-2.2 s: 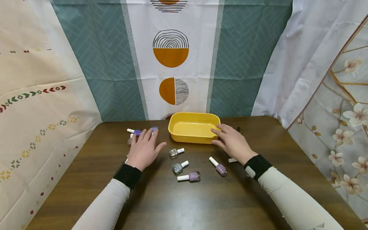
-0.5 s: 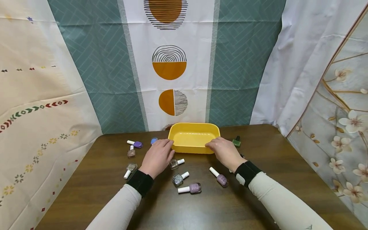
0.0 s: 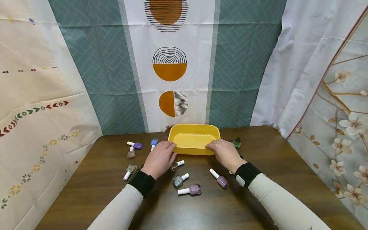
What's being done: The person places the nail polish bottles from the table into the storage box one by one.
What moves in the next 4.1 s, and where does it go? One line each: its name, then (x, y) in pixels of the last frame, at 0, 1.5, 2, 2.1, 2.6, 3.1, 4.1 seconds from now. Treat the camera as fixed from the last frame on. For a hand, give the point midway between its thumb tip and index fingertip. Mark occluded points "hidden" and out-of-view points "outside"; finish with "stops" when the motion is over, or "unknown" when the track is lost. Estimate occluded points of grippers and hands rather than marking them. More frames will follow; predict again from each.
yellow plastic storage box: (194, 139) (185, 142) stops
left hand: (174, 150) (166, 158) (166, 158) (166, 157) (154, 155) (139, 161) (124, 176)
right hand: (209, 151) (199, 152) stops

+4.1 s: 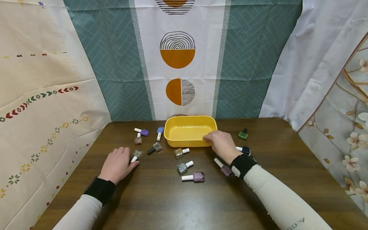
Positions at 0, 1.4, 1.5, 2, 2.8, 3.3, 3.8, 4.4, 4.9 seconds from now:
champagne glitter nail polish with white cap: (137, 156) (138, 155) (138, 154) (140, 149) (154, 136) (163, 130) (170, 129) (176, 131) (180, 134)
left hand: (131, 160) (129, 160) (130, 159) (130, 152) (145, 137) (156, 131) (164, 129) (171, 131) (175, 133)

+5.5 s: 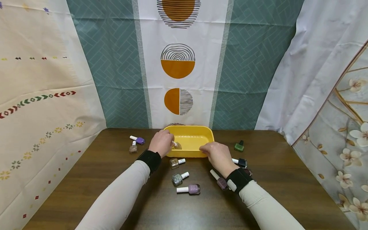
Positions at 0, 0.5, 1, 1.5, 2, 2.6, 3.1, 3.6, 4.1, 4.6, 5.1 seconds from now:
left hand: (171, 145) (171, 145) (171, 138) (167, 135) (157, 142) (149, 151) (147, 158) (145, 162) stops

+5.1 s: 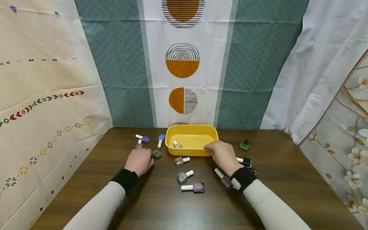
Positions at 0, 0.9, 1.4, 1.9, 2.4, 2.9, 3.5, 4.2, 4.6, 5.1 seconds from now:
gray glitter nail polish with black cap: (156, 154) (155, 149) (156, 146) (159, 141) (165, 138) (169, 136) (174, 136) (177, 136) (178, 136) (180, 138)
left hand: (148, 159) (148, 154) (149, 151) (151, 146) (157, 143) (162, 141) (166, 139) (170, 139) stops

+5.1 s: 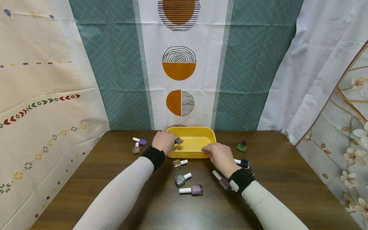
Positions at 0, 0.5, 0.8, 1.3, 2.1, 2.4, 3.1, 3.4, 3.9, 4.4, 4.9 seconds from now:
left hand: (170, 142) (171, 143) (171, 143) (171, 143) (172, 139) (171, 134) (162, 135) (157, 136) (150, 140) (144, 143) (138, 147)

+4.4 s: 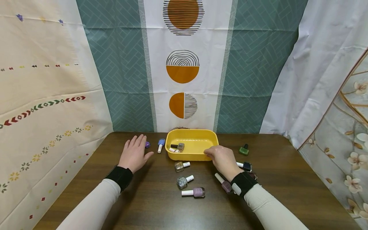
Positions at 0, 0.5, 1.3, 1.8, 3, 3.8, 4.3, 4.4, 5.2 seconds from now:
rose glitter nail polish with white cap: (139, 151) (139, 151) (139, 151) (140, 150) (140, 150) (143, 148) (148, 144) (149, 144) (157, 139)
left hand: (147, 145) (140, 148) (136, 153) (137, 154) (136, 154) (139, 151) (144, 148) (145, 147) (153, 143)

